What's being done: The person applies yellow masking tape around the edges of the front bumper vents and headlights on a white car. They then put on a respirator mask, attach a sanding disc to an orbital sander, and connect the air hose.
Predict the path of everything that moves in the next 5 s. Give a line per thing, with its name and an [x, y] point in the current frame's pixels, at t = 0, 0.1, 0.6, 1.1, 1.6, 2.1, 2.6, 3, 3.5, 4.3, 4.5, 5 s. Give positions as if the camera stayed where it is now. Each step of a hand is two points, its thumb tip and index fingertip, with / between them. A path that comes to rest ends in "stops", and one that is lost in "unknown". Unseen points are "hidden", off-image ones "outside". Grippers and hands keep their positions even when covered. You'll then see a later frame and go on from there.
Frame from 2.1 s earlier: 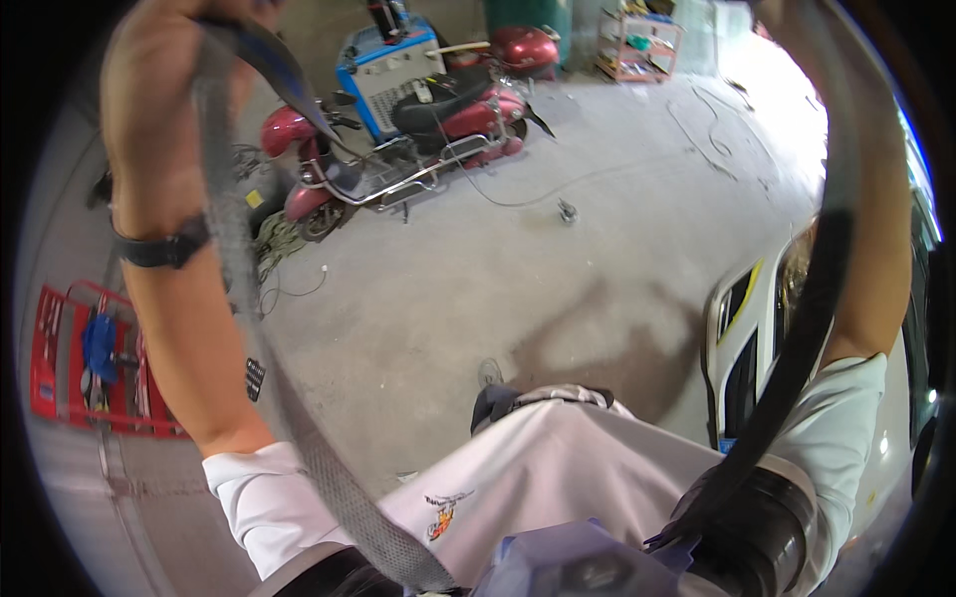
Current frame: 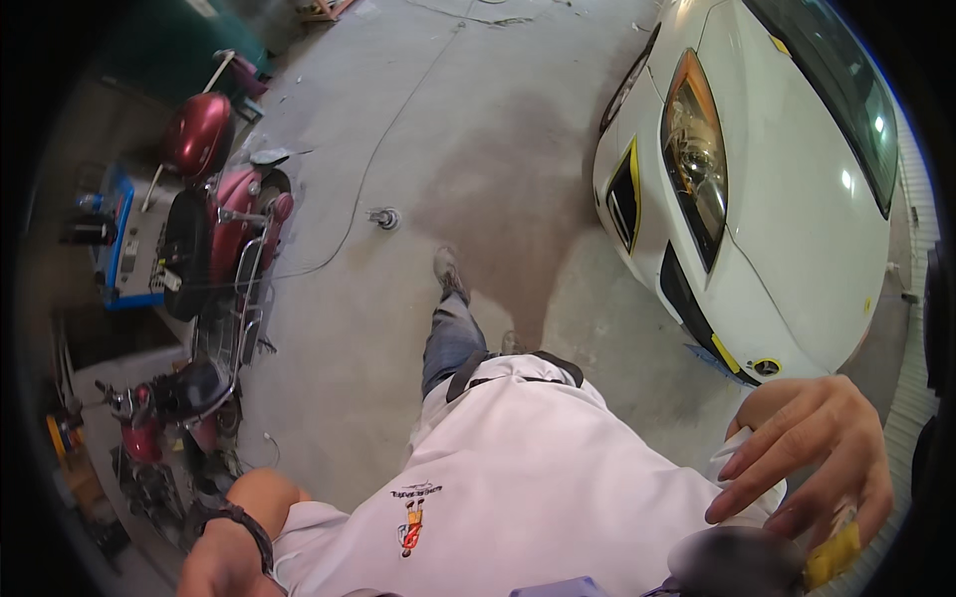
orbital air sander: [385, 219] [385, 219] [385, 219] [388, 231] [429, 97] outside outside outside outside outside outside outside
worn pale blue sanding disc: hidden hidden hidden hidden [433, 106] outside outside outside outside outside outside outside
right hand: outside [817, 400]/[786, 277] [490, 236]/[497, 216] [507, 210]/[504, 198] [469, 93]/[468, 105] outside outside outside outside outside outside outside

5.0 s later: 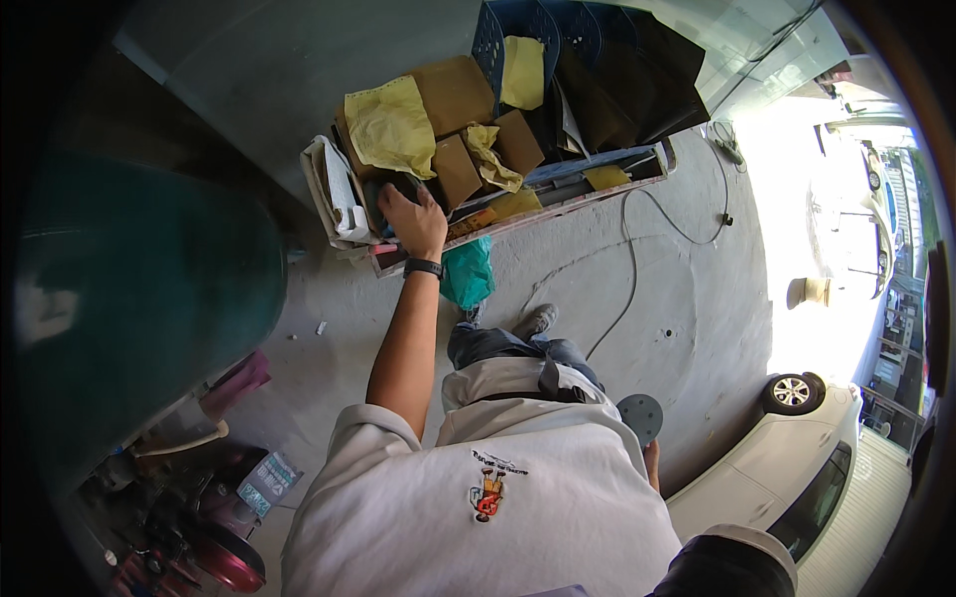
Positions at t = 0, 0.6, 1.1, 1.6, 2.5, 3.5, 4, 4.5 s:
orbital air sander: [639, 424] [626, 436] [612, 450] [581, 515] outside outside outside outside
worn pale blue sanding disc: [638, 418] [626, 430] [614, 444] [585, 512] outside outside hidden hidden
blue sanding disc with white back: hidden [404, 176] [457, 307] [570, 531] outside outside outside outside
left hand: [420, 187]/[396, 184] [392, 189]/[376, 160] [442, 245]/[460, 259] [607, 530]/[627, 513] outside outside outside outside
right hand: [654, 426]/[636, 423] [640, 443]/[621, 439] [624, 455]/[612, 449] [591, 526]/[584, 514] outside outside outside outside

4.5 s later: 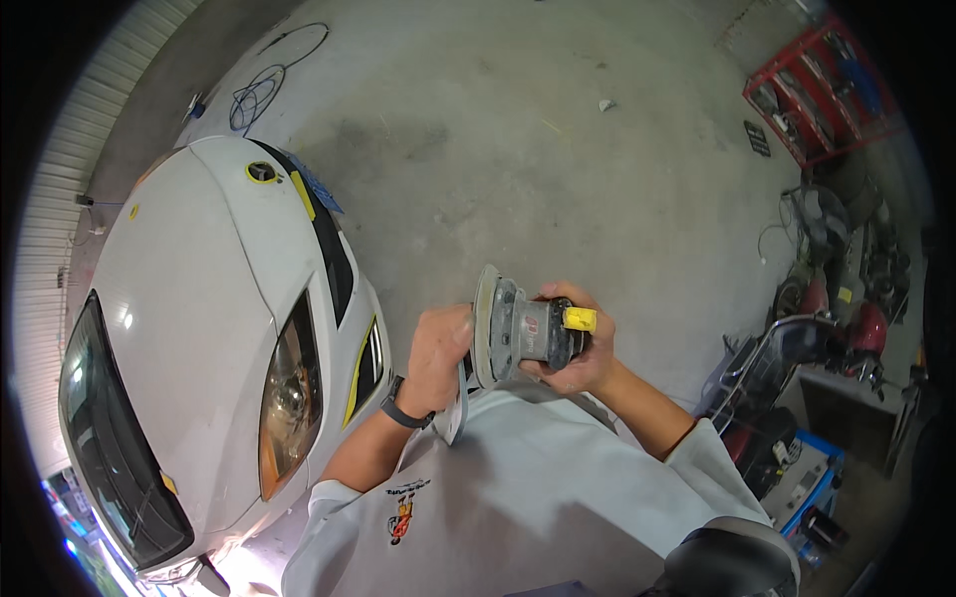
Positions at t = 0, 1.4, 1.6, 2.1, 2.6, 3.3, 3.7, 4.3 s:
orbital air sander: [526, 330] outside outside outside outside outside outside [230, 11]
worn pale blue sanding disc: hidden [413, 73] [401, 54] [376, 26] [305, 57] [311, 12] outside [258, 23]
blue sanding disc with white back: [453, 409] outside outside outside outside outside outside [209, 24]
left hand: [466, 331]/[467, 335] outside outside outside outside outside outside [207, 15]/[208, 17]
right hand: [516, 368]/[560, 308] outside outside outside outside outside outside [226, 8]/[227, 15]

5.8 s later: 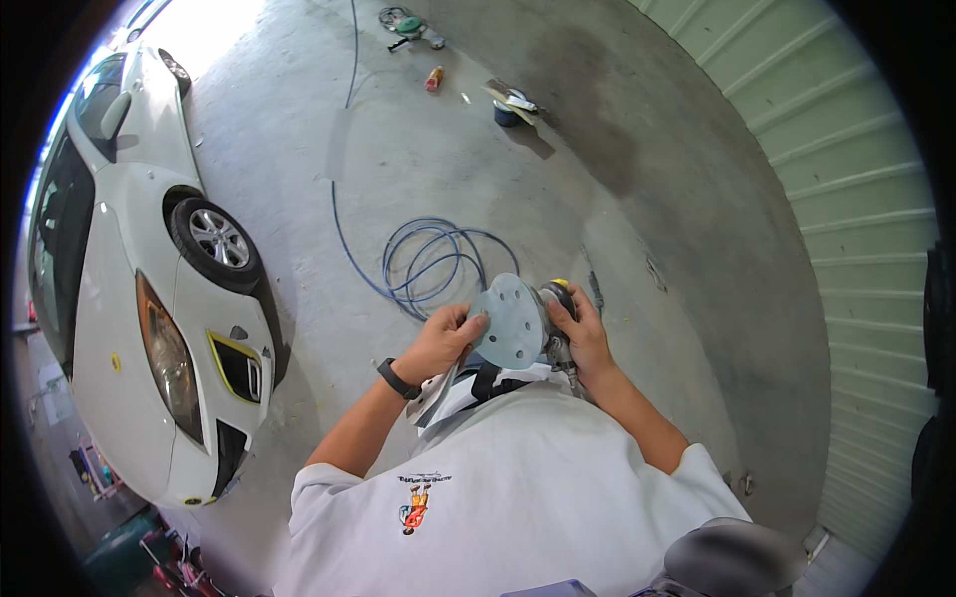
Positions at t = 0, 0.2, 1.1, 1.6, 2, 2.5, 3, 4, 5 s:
orbital air sander: [545, 318] [540, 317] [573, 328] [571, 338] [522, 346] [534, 318] [559, 312] [418, 440] [297, 277]
worn pale blue sanding disc: [508, 321] [508, 324] [461, 287] [440, 271] stops
blue sanding disc with white back: [433, 397] [425, 395] [483, 344] [538, 352] [531, 372] [528, 345] [518, 351] [382, 504] [373, 460]
blue air hose: [433, 266] [433, 266] [433, 266] [433, 266] [432, 298] [442, 277] [457, 258] [391, 321] [357, 264]
left hand: [489, 314]/[487, 333] [477, 313]/[478, 331] [554, 333]/[562, 280] [575, 333]/[570, 332] [516, 338]/[534, 338] [534, 313]/[527, 316] [569, 320]/[546, 294] [450, 468]/[399, 446] [337, 474]/[361, 448]
right hand: [551, 298]/[551, 286] [546, 297]/[549, 287] [574, 340]/[598, 291] [591, 281]/[593, 286] [591, 276]/[599, 270] [580, 283]/[577, 269] [611, 297]/[602, 284] [457, 430]/[386, 414] [315, 287]/[282, 258]

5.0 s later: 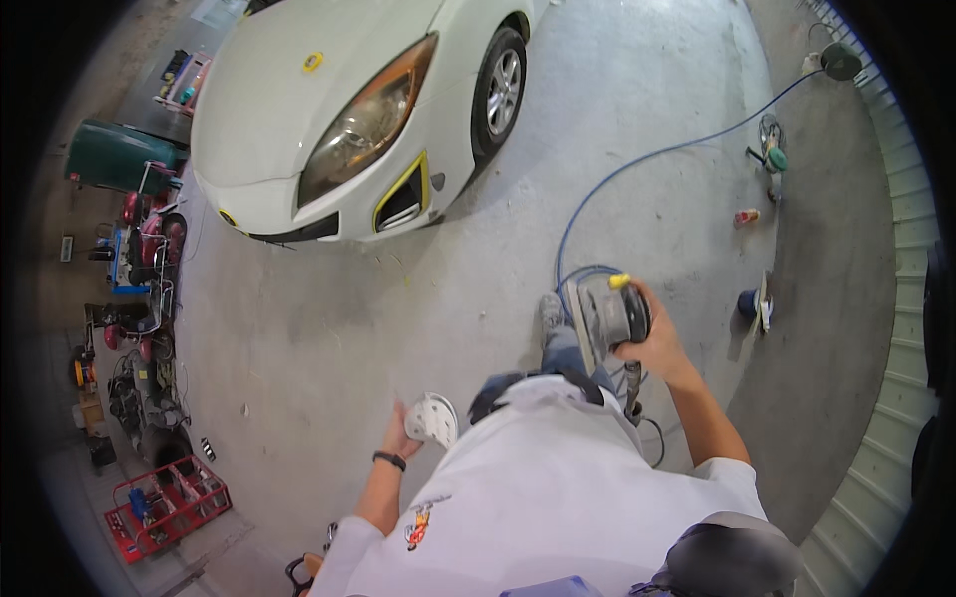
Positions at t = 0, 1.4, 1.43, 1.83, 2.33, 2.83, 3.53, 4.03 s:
orbital air sander: [609, 319] [555, 168] [553, 167] [495, 110] [507, 146] [560, 178] [533, 170] [517, 175]
blue sanding disc with white back: [432, 419] [299, 41] [302, 41] [439, 93] [443, 141] [509, 145] [494, 144] [476, 163]
blue air hose: [586, 281] [525, 210] [524, 209] [516, 221] [609, 300] [616, 325] [612, 319] [613, 313]
left hand: [395, 396]/[431, 397] [306, 50]/[304, 44] [310, 51]/[308, 42] [423, 94]/[449, 70] [423, 110]/[472, 102] [504, 109]/[555, 108] [496, 116]/[541, 106] [467, 126]/[511, 109]
right hand: [614, 353]/[614, 283] [548, 188]/[570, 155] [545, 188]/[569, 156] [486, 138]/[520, 83] [504, 167]/[529, 119] [544, 204]/[601, 165] [515, 200]/[575, 151] [506, 197]/[548, 154]

